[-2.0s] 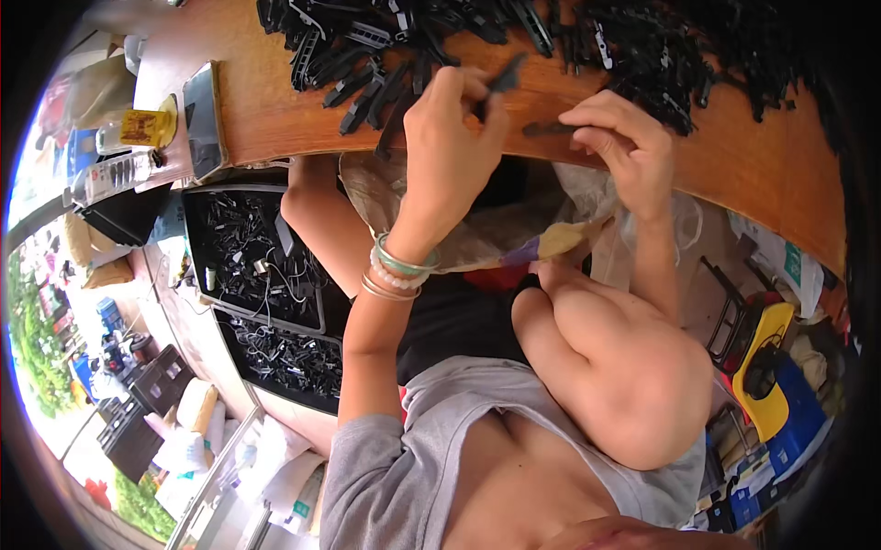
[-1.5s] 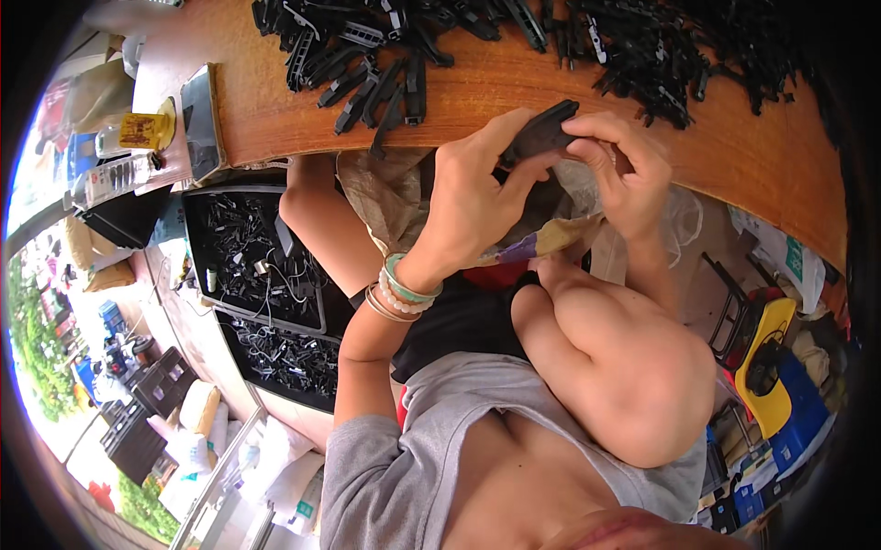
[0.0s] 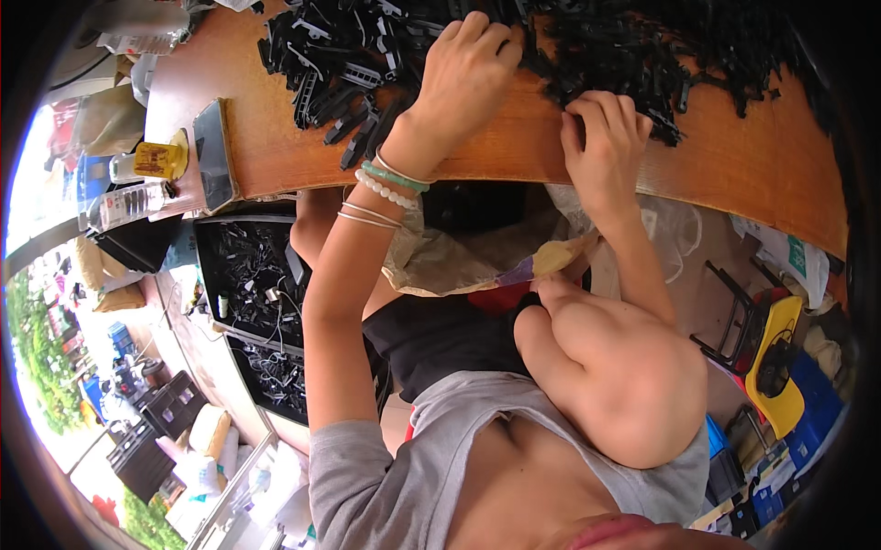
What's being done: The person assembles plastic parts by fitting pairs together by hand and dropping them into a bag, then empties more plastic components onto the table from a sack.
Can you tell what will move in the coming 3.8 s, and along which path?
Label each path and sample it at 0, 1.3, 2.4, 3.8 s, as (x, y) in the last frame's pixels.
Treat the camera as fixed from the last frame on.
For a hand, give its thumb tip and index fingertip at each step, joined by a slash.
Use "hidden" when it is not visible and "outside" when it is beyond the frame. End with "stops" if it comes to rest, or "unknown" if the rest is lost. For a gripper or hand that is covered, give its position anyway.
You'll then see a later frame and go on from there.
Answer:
black plastic clip body: hidden (360, 145) (354, 150) (534, 175)
thin black plastic lever: hidden hidden (551, 75) (549, 187)
left hand: (499, 64)/(515, 46) (548, 195)/(559, 158) (379, 166)/(375, 170) (526, 207)/(524, 162)
right hand: (568, 117)/(573, 107) (568, 179)/(577, 154) (553, 95)/(559, 81) (550, 194)/(557, 175)

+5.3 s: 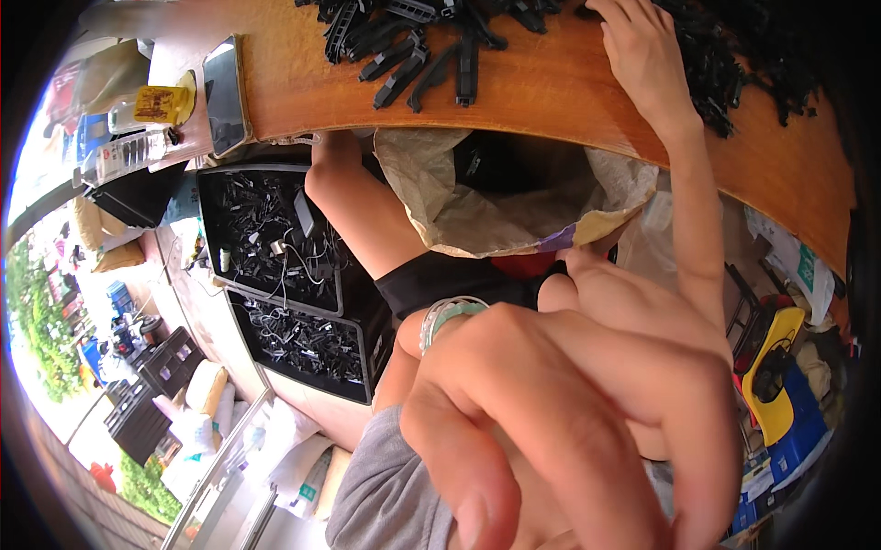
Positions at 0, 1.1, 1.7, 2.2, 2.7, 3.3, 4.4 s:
black plastic clip body: (467, 71) (482, 85) (584, 141) (593, 161) (593, 166) hidden hidden
thin black plastic lever: hidden (643, 103) (595, 158) (607, 169) (613, 165) hidden hidden
black plastic clip body: (432, 77) (432, 77) (432, 77) (432, 77) (432, 77) (435, 69) (571, 95)
left hand: (570, 496)/(641, 471) (494, 90)/(476, 86) (584, 178)/(582, 121) (579, 185)/(587, 144) (580, 195)/(588, 153) (453, 102)/(435, 85) (539, 98)/(557, 90)
right hand: (601, 16)/outside (661, 111)/(657, 95) (602, 164)/(607, 146) (600, 177)/(607, 137) (600, 174)/(608, 144) (595, 124)/(601, 103) (596, 121)/(587, 105)

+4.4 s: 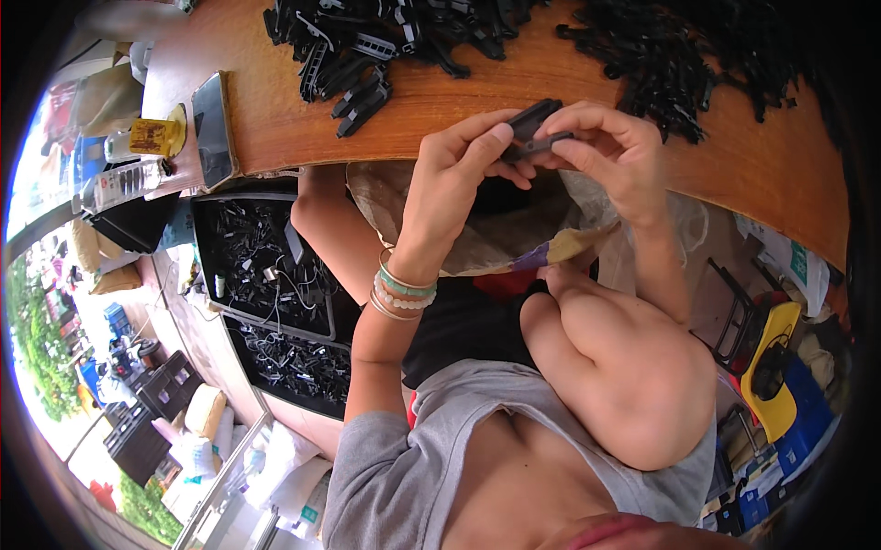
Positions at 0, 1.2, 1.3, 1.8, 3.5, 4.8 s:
black plastic clip body: (529, 121) (545, 176) (545, 177) hidden hidden hidden
thin black plastic lever: (542, 144) (572, 173) (573, 172) hidden hidden hidden
black plastic clip body: (363, 110) (363, 110) (363, 110) (360, 105) (541, 178) hidden
thin black plastic lever: hidden hidden hidden (614, 65) (567, 175) hidden
black plastic clip body: (354, 96) (354, 96) (354, 96) (354, 96) (354, 96) (520, 120)
left hand: (501, 125)/(521, 114) (545, 199)/(535, 159) (546, 198)/(536, 158) (379, 113)/(361, 104) (537, 196)/(541, 158) (507, 132)/(512, 120)
right hand: (558, 143)/(548, 128) (552, 182)/(561, 151) (553, 182)/(562, 153) (595, 72)/(601, 54) (560, 179)/(559, 152) (549, 148)/(550, 130)

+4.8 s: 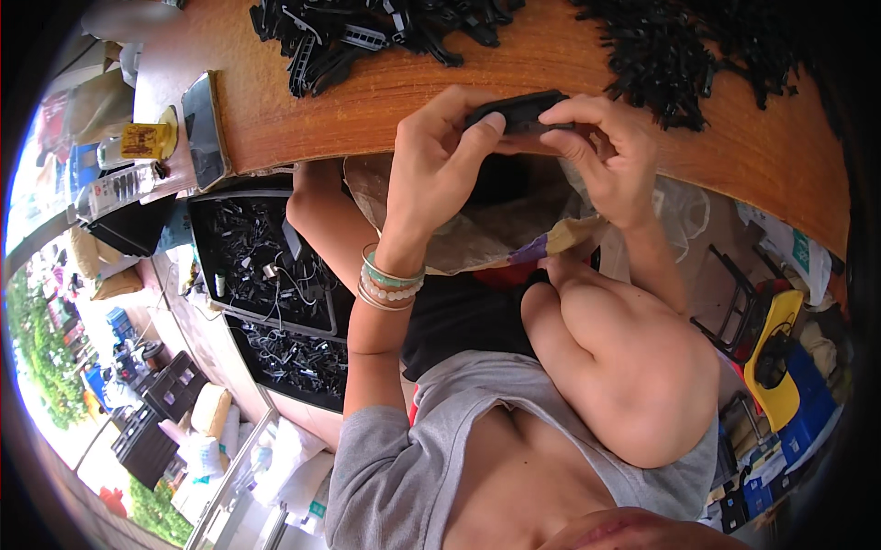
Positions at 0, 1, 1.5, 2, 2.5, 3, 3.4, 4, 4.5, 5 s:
black plastic clip body: (512, 109) (540, 160) hidden hidden hidden hidden hidden hidden hidden hidden
thin black plastic lever: (548, 126) (575, 156) hidden hidden hidden hidden hidden hidden hidden hidden
black plastic clip body: hidden hidden hidden (450, 94) (450, 94) (483, 116) (510, 111) (553, 148) (544, 182) hidden
thin black plastic lever: hidden hidden hidden hidden hidden hidden (590, 116) (575, 163) hidden hidden
left hand: (499, 121)/(505, 108) (542, 177)/(535, 137) (355, 36)/(304, 12) (399, 24)/outside outside (470, 102)/(475, 97) (492, 107)/(508, 105) (542, 178)/(548, 128) (527, 192)/(528, 157) (396, 117)/(389, 102)
right hand: (545, 136)/(545, 117) (559, 162)/(565, 127) (654, 108)/(673, 80) (612, 85)/(615, 58) (605, 96)/(613, 86) (595, 78)/(600, 72) (617, 118)/(620, 109) (570, 148)/(583, 115) (557, 171)/(563, 140) (586, 99)/(596, 83)

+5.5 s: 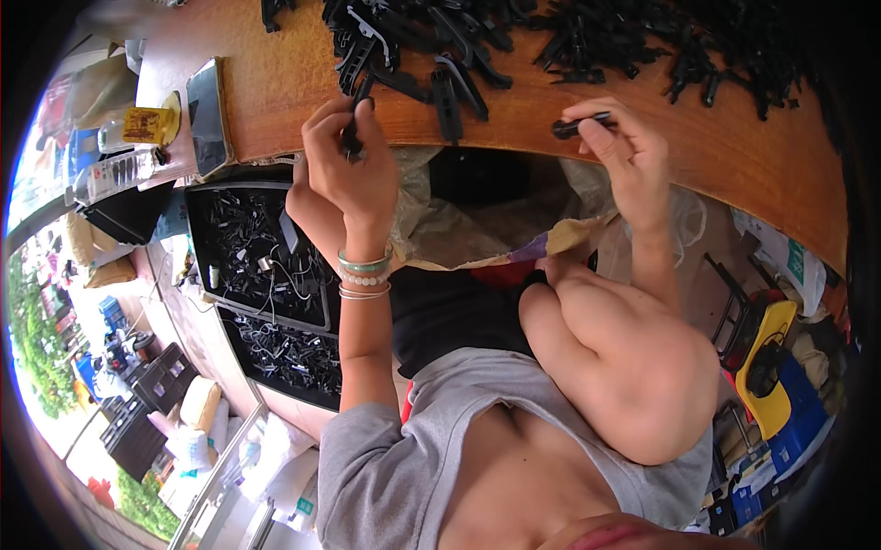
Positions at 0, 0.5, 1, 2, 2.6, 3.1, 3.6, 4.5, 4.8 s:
black plastic clip body: (354, 131) (539, 152) (549, 177) hidden hidden hidden hidden hidden hidden
thin black plastic lever: (581, 125) (559, 167) (572, 178) hidden hidden hidden hidden hidden hidden
black plastic clip body: (446, 106) (446, 106) (446, 106) (464, 104) (547, 150) (551, 167) hidden hidden hidden
thin black plastic lever: hidden hidden hidden (593, 87) (566, 163) (584, 164) hidden hidden hidden
black plastic clip body: (464, 85) (464, 85) (464, 85) (464, 85) (464, 85) (464, 85) (471, 82) (559, 128) (557, 130)
left hand: (363, 102)/(348, 111) (535, 175)/(539, 132) (532, 193)/(545, 152) (438, 109)/(451, 92) (542, 184)/(538, 135) (550, 185)/(549, 146) (457, 99)/(469, 85) (564, 160)/(566, 114) (556, 162)/(556, 111)
right hand: (578, 124)/(567, 106) (558, 172)/(563, 154) (554, 184)/(567, 144) (584, 104)/(594, 91) (571, 172)/(572, 150) (567, 171)/(580, 142) (590, 52)/(595, 39) (602, 133)/(601, 123) (592, 146)/(594, 127)

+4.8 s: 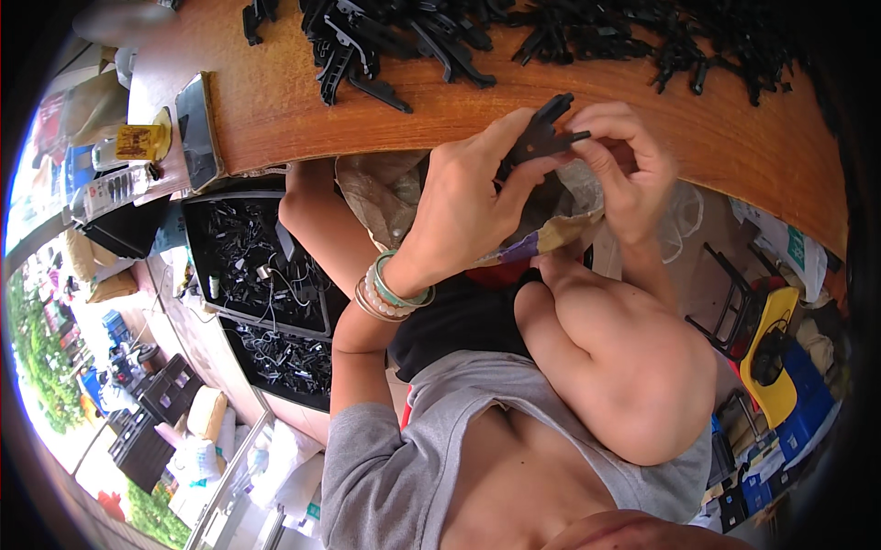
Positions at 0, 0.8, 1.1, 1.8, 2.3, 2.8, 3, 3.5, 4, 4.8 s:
black plastic clip body: (535, 129) (544, 164) hidden hidden hidden hidden hidden hidden hidden hidden
thin black plastic lever: (562, 142) (575, 159) hidden hidden hidden hidden hidden hidden hidden hidden
black plastic clip body: (435, 49) (435, 49) (435, 49) (426, 56) (527, 133) (537, 121) (533, 129) (536, 158) hidden hidden
thin black plastic lever: hidden hidden hidden (580, 62) (568, 133) (558, 141) (560, 145) (572, 155) hidden hidden
black plastic clip body: (467, 63) (467, 63) (467, 63) (467, 63) (467, 63) (467, 63) (467, 63) (467, 63) (467, 63) (523, 111)
left hand: (538, 160)/(536, 109) (540, 186)/(544, 139) (477, 120)/(481, 98) (470, 95)/(444, 92) (509, 140)/(523, 113) (527, 135)/(531, 112) (530, 163)/(525, 121) (535, 176)/(539, 138) (495, 98)/(475, 91) (523, 132)/(523, 95)
right hand: (574, 142)/(576, 123) (556, 166)/(566, 140) (562, 138)/(558, 120) (571, 70)/(572, 50) (568, 141)/(553, 122) (563, 151)/(555, 129) (561, 153)/(555, 131) (556, 162)/(562, 134) (612, 52)/(612, 37) (560, 130)/(552, 112)

